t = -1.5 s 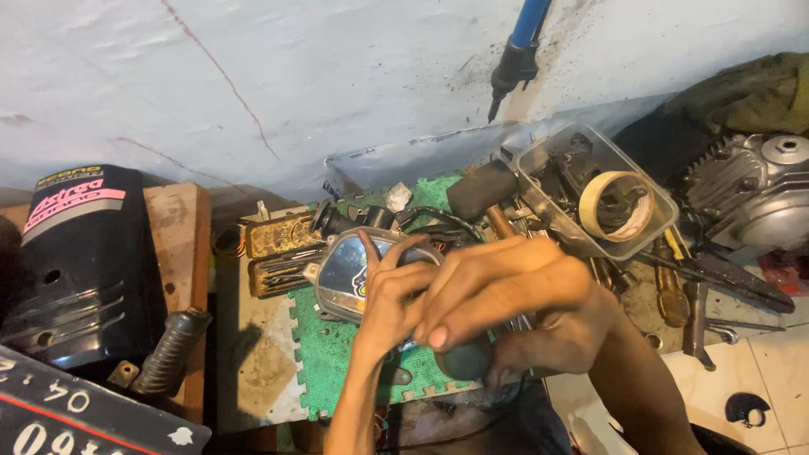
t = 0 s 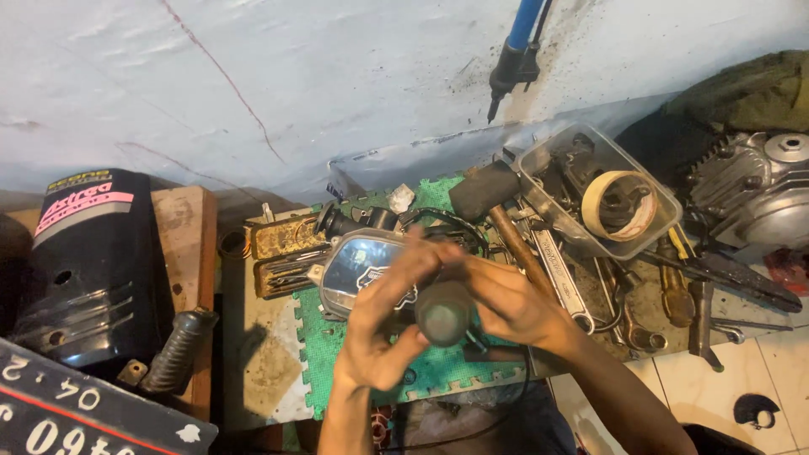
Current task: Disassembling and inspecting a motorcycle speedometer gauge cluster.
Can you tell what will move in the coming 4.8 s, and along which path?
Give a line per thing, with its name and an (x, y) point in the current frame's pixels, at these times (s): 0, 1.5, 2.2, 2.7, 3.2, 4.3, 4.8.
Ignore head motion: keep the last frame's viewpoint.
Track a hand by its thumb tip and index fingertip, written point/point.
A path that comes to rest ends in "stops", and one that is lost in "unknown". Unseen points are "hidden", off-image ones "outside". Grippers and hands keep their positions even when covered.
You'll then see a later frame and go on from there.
long screwdriver with dark handle: (444, 311) (444, 239) (478, 208) (464, 227) (495, 247) (529, 221) (533, 189)
left hand: (433, 320)/(435, 258) (443, 285)/(446, 212) (454, 246)/(470, 178) (474, 279)/(471, 205) (471, 289)/(513, 225) (453, 287)/(448, 262) (455, 284)/(450, 266)
right hand: (470, 301)/(459, 277) (483, 277)/(455, 254) (469, 265)/(461, 247) (485, 275)/(466, 255) (494, 281)/(476, 266) (467, 274)/(475, 249) (484, 261)/(477, 248)

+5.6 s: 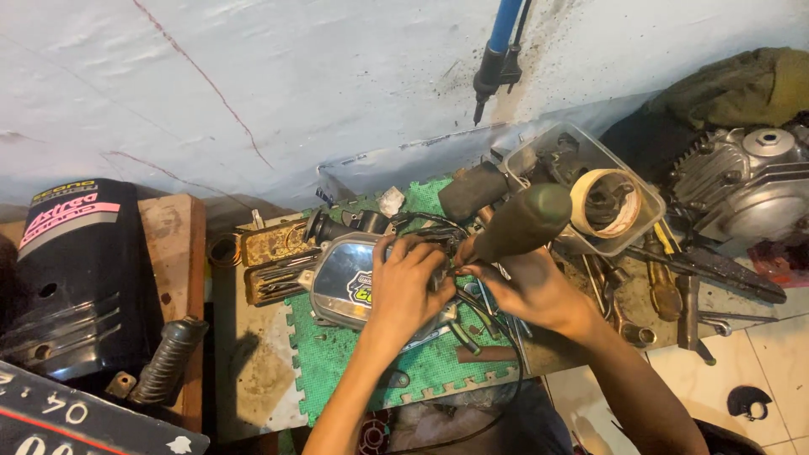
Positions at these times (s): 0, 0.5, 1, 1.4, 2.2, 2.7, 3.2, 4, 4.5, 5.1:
long screwdriver with dark handle: (520, 224) (491, 264) (506, 230) (475, 210) (597, 160) (590, 161) (595, 167) (528, 163) (448, 207) (432, 208)
left hand: (450, 281)/(443, 258) (454, 284)/(446, 257) (450, 285)/(446, 257) (448, 288)/(445, 263) (453, 279)/(449, 263) (453, 280)/(449, 261) (391, 316)/(376, 312) (333, 344)/(316, 338) (376, 334)/(402, 259) (375, 328)/(430, 263)
right hand: (474, 269)/(468, 258) (477, 296)/(459, 268) (460, 277)/(458, 254) (471, 277)/(453, 255) (500, 240)/(501, 216) (497, 242)/(497, 216) (497, 250)/(497, 224) (497, 268)/(497, 241) (487, 270)/(484, 241) (482, 264)/(477, 242)

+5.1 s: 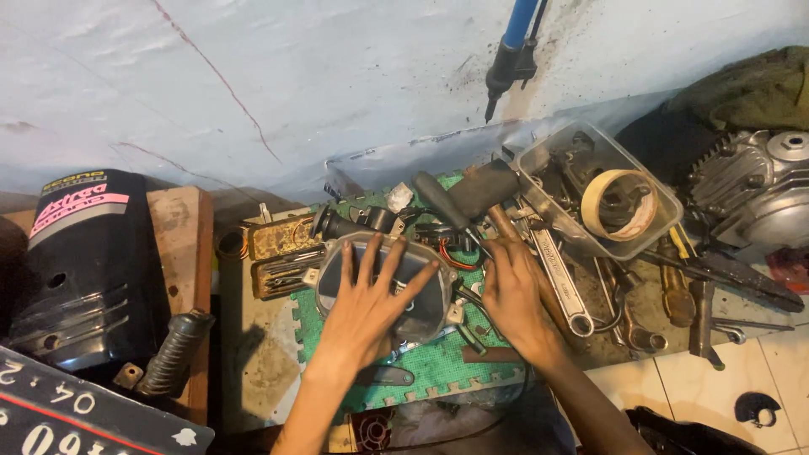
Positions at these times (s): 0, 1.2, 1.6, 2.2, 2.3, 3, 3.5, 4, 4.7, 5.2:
long screwdriver with dark handle: (445, 206) (445, 206) hidden hidden hidden (489, 235) (504, 200) (431, 274) (459, 288) (464, 289)
speedometer gauge cluster with sticker: (383, 283) (406, 245) (399, 232) (399, 222) (399, 223) (389, 215) (399, 187) (392, 187) (393, 184) (398, 180)
left hand: (381, 323)/(439, 259) (384, 316)/(364, 271) (330, 272)/(340, 253) (330, 220)/(371, 197) (328, 219)/(371, 195) (337, 201)/(355, 185) (375, 216)/(368, 164) (379, 213)/(365, 159) (381, 214)/(369, 168) (383, 214)/(371, 168)
right hand: (491, 261)/(486, 239) (430, 301)/(432, 218) (450, 296)/(451, 250) (486, 264)/(486, 234) (484, 260)/(483, 226) (460, 232)/(454, 216) (473, 233)/(478, 206) (456, 322)/(449, 273) (493, 304)/(470, 288) (493, 308)/(470, 286)

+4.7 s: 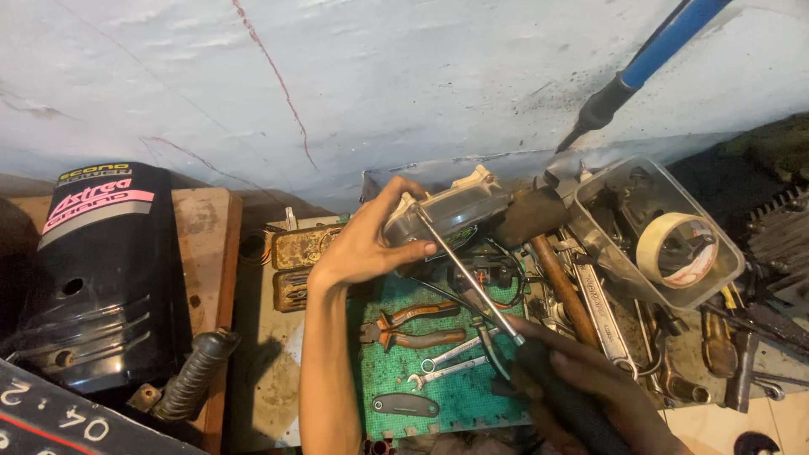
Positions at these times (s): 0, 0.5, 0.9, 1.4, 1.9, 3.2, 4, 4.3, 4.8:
long screwdriver with dark handle: (521, 344) (526, 346) (524, 319) (541, 302) (561, 244) (668, 261) (680, 238) (691, 227) (669, 235)
speedometer gauge cluster with sticker: (445, 214) (452, 209) (451, 209) (453, 211) (450, 211) (463, 213) (474, 203) (477, 202) (475, 197)
left hand: (436, 251)/(424, 197) (438, 251)/(427, 197) (442, 240)/(423, 194) (441, 238)/(421, 192) (455, 222)/(420, 188) (482, 254)/(434, 200) (491, 240)/(447, 192) (497, 237)/(445, 184) (497, 236)/(447, 193)
right hand: (556, 363)/(521, 335) (554, 367)/(522, 333) (534, 364)/(539, 296) (552, 347)/(562, 282) (590, 287)/(588, 236) (542, 249)/(544, 223) (533, 240)/(528, 216) (527, 222)/(537, 212) (524, 219)/(528, 208)

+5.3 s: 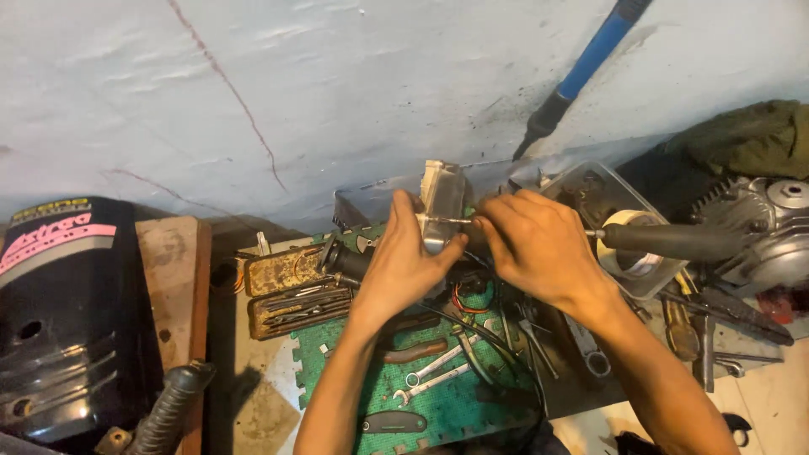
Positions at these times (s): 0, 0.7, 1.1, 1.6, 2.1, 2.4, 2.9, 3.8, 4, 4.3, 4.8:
long screwdriver with dark handle: (609, 236) (606, 248) (631, 296) (549, 364) (570, 338) (575, 325) (521, 270) (509, 255) (514, 255) (522, 270) (552, 287)
speedometer gauge cluster with sticker: (441, 206) (445, 200) (436, 206) (431, 205) (421, 211) (429, 214) (436, 231) stops
left hand: (462, 237)/(416, 206) (465, 240)/(423, 207) (454, 242)/(409, 202) (449, 243)/(405, 199) (417, 259)/(390, 182) (432, 261)/(406, 205) (436, 267)/(406, 222) (438, 272)/(411, 189) stops
right hand: (481, 226)/(485, 216) (452, 228)/(453, 211) (475, 281)/(470, 260) (447, 385)/(408, 360) (473, 424)/(485, 407) (551, 314)/(553, 305) (539, 294)/(546, 271) (543, 296)/(525, 245) (544, 294)/(525, 245) (538, 292)/(522, 254) (553, 287)/(518, 283)

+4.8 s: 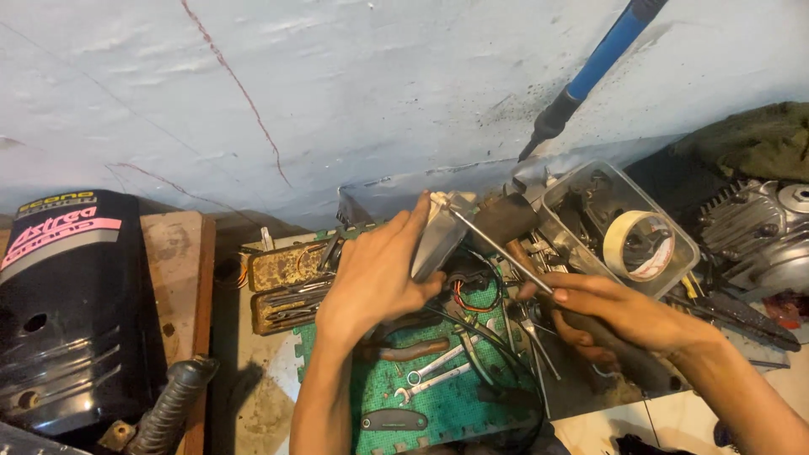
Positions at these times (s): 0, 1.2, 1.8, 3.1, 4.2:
long screwdriver with dark handle: (556, 296) (553, 249) (539, 247) (625, 269) (607, 283)
left hand: (440, 281)/(419, 192) (450, 254)/(415, 187) (434, 239)/(416, 193) (450, 270)/(415, 193) (453, 277)/(426, 196)
right hand: (557, 296)/(522, 290) (562, 266)/(570, 254) (538, 255)/(553, 247) (515, 236)/(529, 227) (481, 223)/(492, 194)

